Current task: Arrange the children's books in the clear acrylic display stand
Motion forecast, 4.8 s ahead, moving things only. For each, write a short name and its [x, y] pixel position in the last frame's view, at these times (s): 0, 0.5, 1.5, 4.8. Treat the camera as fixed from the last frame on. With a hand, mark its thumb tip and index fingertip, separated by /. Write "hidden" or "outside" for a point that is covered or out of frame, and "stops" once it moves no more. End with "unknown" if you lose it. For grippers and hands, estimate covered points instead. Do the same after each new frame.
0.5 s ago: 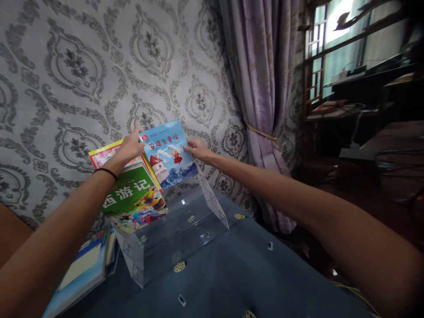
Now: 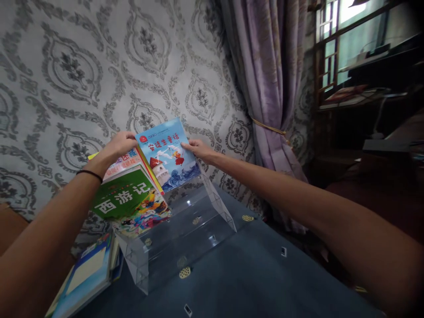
right hand: [177, 143]/[180, 149] [178, 142]/[181, 149] [176, 146]/[179, 151] [182, 152]/[186, 153]

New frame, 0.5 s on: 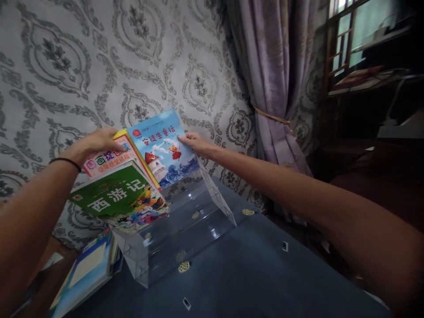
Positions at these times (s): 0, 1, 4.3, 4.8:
right hand: [174, 135]/[177, 143] [172, 139]/[176, 145] [178, 146]/[183, 146] [184, 147]/[184, 146]

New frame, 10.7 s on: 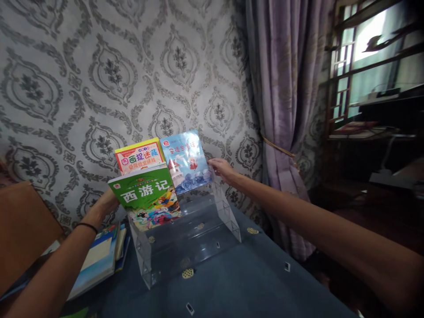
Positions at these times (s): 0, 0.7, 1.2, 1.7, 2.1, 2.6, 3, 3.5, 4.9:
green picture puzzle book: [76, 314] [76, 314] [76, 314] [76, 314] outside outside outside outside outside
left hand: [133, 181]/[137, 175] [115, 190]/[113, 194] [96, 217]/[95, 221] [30, 315]/[32, 313] outside outside outside outside outside
right hand: [206, 162]/[207, 164] [198, 189]/[194, 188] outside outside outside outside outside [159, 314]/outside outside

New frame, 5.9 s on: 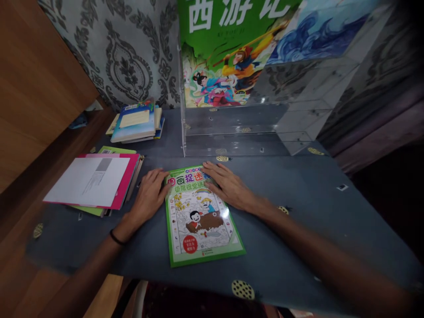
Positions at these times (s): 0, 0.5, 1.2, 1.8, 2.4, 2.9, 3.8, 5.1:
left hand: [169, 183]/[171, 176] [189, 183]/[194, 172] [214, 235]/[226, 218] [192, 236]/[207, 224] [162, 198]/[172, 187] [164, 198]/[172, 187] [193, 202]/[197, 189] [164, 204]/[163, 187]
right hand: [205, 183]/[198, 170] [212, 178]/[200, 169] [214, 176]/[202, 165] [205, 187]/[198, 172] [187, 273]/[163, 273] [212, 245]/[192, 231] [211, 173]/[199, 166] [214, 199]/[203, 189]

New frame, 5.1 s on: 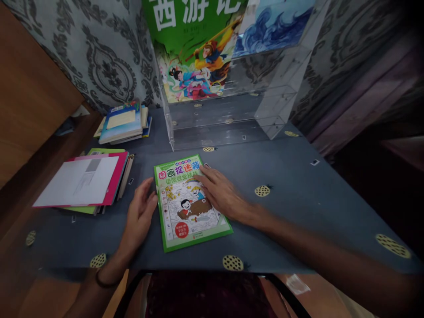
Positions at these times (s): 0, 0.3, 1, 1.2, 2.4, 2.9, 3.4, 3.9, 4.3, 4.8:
green picture puzzle book: [190, 201] [189, 203] [218, 171] [193, 195] [192, 202] [191, 204] [192, 204] [189, 203] stops
left hand: [155, 194]/[153, 180] [162, 190]/[160, 184] [173, 204]/[200, 190] [170, 217]/[198, 211] [168, 180]/[174, 168] [169, 179]/[173, 168] [174, 185]/[179, 174] [157, 208]/[167, 196] [161, 232]/[158, 205] [212, 265]/[209, 230]

